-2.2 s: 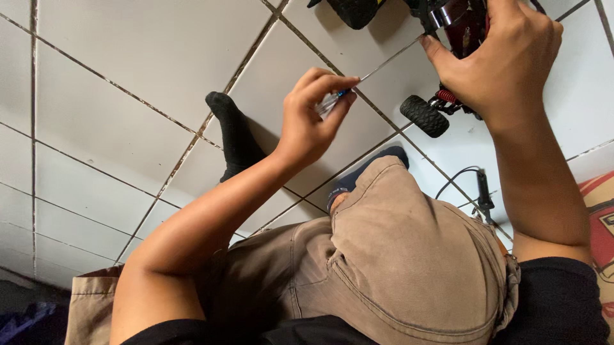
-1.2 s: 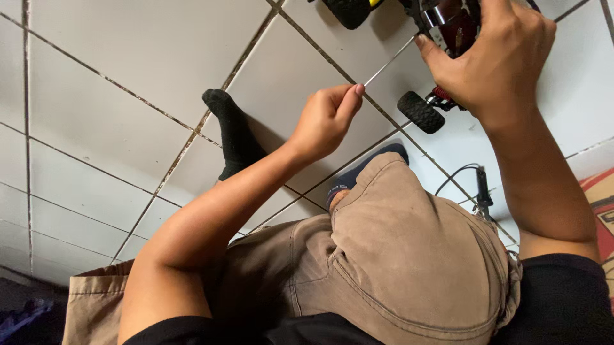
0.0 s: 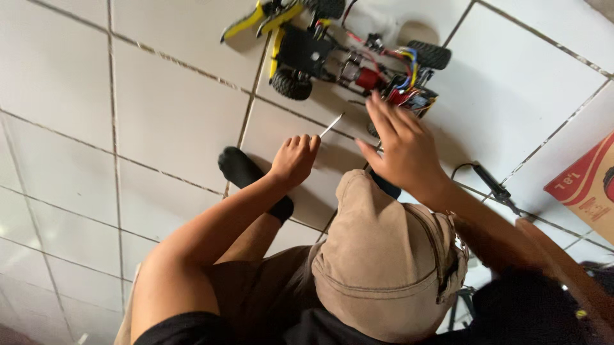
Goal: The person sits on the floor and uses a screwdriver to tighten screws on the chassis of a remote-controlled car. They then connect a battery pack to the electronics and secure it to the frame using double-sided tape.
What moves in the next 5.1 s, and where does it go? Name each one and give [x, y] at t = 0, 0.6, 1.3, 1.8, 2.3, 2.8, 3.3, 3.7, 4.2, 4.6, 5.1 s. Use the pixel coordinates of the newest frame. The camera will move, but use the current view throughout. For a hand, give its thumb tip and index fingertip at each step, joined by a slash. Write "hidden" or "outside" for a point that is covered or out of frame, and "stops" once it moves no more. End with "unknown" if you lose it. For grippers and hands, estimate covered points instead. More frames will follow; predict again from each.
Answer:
small screwdriver with clear blue handle: [326, 130] [322, 117] stops
red and black power wire: [353, 34] [353, 34] [400, 27] [420, 18] [424, 15] [429, 9] [433, 7] [435, 10] [439, 8] [438, 10] [443, 11]
left hand: [306, 155]/[312, 142] [327, 71]/[327, 65] [393, 19]/[404, 15] [417, 5]/[424, 0] outside [436, 4]/[435, 0] [439, 4]/[441, 1] [437, 1]/[444, 3] [443, 13]/[454, 1] [442, 1]/[453, 2] [442, 11]/[453, 13]
right hand: [361, 143]/[373, 100] [464, 174]/[467, 158] [470, 71]/[478, 42] [425, 30]/[435, 23] [428, 35]/[439, 29] [432, 33]/[441, 30] [437, 27]/[449, 17] [442, 26]/[451, 16] [449, 19]/[455, 11] [448, 17]/[446, 12] [450, 17]/[442, 11]

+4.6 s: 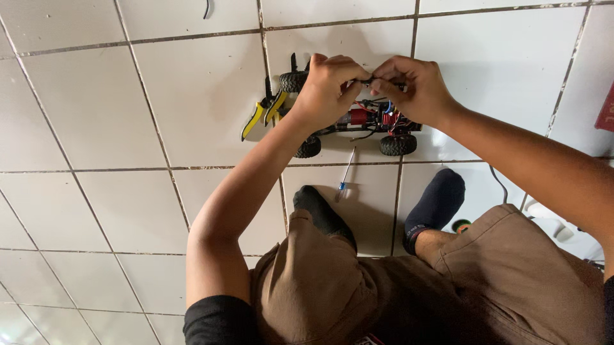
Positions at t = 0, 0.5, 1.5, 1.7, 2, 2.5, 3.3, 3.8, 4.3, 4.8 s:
clear plastic battery case: hidden hidden hidden hidden hidden hidden hidden [317, 85] [330, 92] [317, 114]
red and black power wire: [368, 81] [375, 78] [368, 81] [370, 79] [373, 79] [371, 78] [373, 76] [353, 74] [360, 48] [341, 61]
left hand: [359, 82]/[366, 80] [364, 88]/[371, 86] [366, 80]/[360, 81] [362, 86]/[363, 81] [358, 89]/[361, 84] [363, 78]/[364, 82] [357, 87]/[365, 79] [332, 97]/[333, 67] [335, 79]/[327, 74] [314, 102]/[306, 101]
right hand: [376, 84]/[374, 81] [381, 81]/[374, 79] [373, 87]/[370, 86] [372, 86]/[372, 87] [375, 86]/[374, 83] [377, 83]/[374, 78] [376, 84]/[373, 79] [378, 79]/[376, 76] [388, 71]/[380, 56] [371, 71]/[364, 62]

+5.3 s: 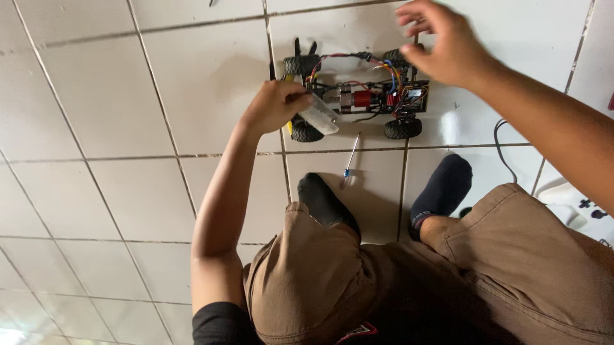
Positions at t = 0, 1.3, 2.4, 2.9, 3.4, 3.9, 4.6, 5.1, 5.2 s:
clear plastic battery case: [319, 115] [305, 106] [301, 112] stops
left hand: [310, 97]/[307, 98] [350, 136]/[349, 128] [368, 97]/[363, 88] [366, 99]/[364, 97] stops
right hand: [404, 49]/[401, 15] [396, 64]/[393, 57] [398, 72]/[392, 63] [397, 72]/[392, 61] [399, 72]/[395, 62] [397, 76]/[390, 63] [393, 81]/[387, 73] [385, 84]/[383, 79] [383, 85]/[382, 79]

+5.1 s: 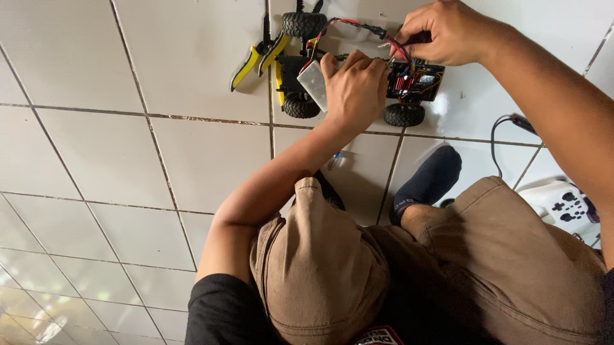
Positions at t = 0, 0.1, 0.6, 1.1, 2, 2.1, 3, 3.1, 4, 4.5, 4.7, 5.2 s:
red and black power wire: [351, 22] [349, 22] [343, 24] [368, 25] [377, 15] [377, 15] [378, 13] [378, 12] [378, 12] [373, 13] [371, 14] [383, 14]
left hand: [383, 70]/[378, 74] [383, 69]/[378, 72] [385, 72]/[377, 72] [354, 64]/[363, 57] [374, 53]/[371, 50] [373, 53]/[370, 52] [372, 52]/[370, 53] [373, 51]/[370, 51] [373, 53]/[368, 59] [373, 52]/[371, 54] [374, 51]/[371, 55] [375, 57]/[369, 57]
right hand: [399, 58]/[398, 52] [398, 59]/[397, 52] [398, 61]/[398, 50] [395, 31]/[396, 26] [399, 41]/[391, 32] [400, 42]/[392, 32] [396, 45]/[395, 39] [393, 47]/[397, 41] stops

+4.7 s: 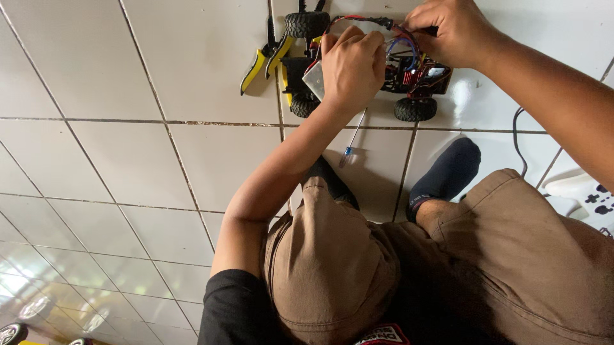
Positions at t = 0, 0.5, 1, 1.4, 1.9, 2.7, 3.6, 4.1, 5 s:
clear plastic battery case: [313, 80] [313, 80] [313, 80] [313, 80] [313, 80] [313, 80] [335, 125] [342, 113] [332, 108]
white cylindrical battery with green label: hidden hidden hidden hidden [482, 41] [500, 28] [422, 77] [378, 105] [392, 109]
white cylindrical battery: hidden hidden hidden hidden [478, 2] [493, 19] [426, 75] [388, 107] [403, 112]
red and black power wire: [356, 17] [364, 16] [367, 41] stops
left hand: [380, 44]/[377, 48] [381, 50]/[375, 50] [283, 80]/[271, 56] [180, 261]/[166, 245] [197, 251]/[189, 230] [170, 286]/[161, 269] [319, 123]/[336, 111] [326, 122]/[341, 117] [335, 139]/[327, 128]
right hand: [403, 38]/[411, 35] [406, 38]/[409, 34] [452, 71]/[441, 44] [378, 241]/[352, 195] [414, 161]/[408, 144] [481, 38]/[501, 21] [521, 145]/[515, 146] [358, 115]/[369, 116] [372, 121]/[381, 121]

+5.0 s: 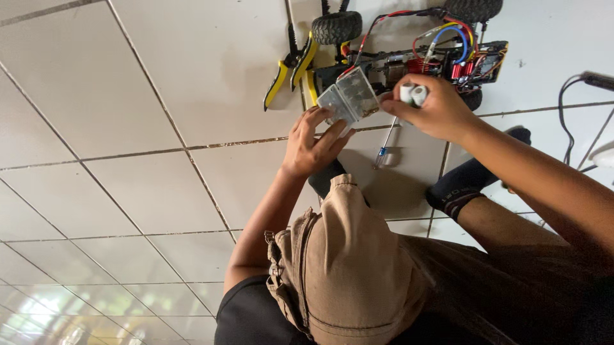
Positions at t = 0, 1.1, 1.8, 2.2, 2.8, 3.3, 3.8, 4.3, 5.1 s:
clear plastic battery case: [349, 99] [350, 98] [351, 97] [351, 97] [349, 102] [350, 101] [349, 104] [349, 105] [353, 110]
white cylindrical battery with green label: [407, 93] [387, 118] [397, 151] [381, 150] [338, 92] [344, 93] [343, 90] [342, 88] [347, 95]
white cylindrical battery: [419, 94] [411, 118] [419, 150] [416, 152] [398, 111] [393, 112] [383, 112] stops
left hand: [350, 131]/[342, 121] [349, 133]/[324, 111] [368, 158]/[357, 130] [360, 157]/[361, 138] [328, 96]/[324, 80] [334, 96]/[333, 81] [334, 92]/[333, 76] [335, 88]/[333, 71] [343, 93]/[339, 74]
right hand: [386, 109]/[395, 107] [381, 137]/[396, 107] [379, 153]/[388, 134] [380, 160]/[389, 136] [380, 120]/[368, 97] [379, 120]/[365, 100] [388, 111]/[365, 103] [386, 99]/[367, 96] [390, 118]/[378, 100]

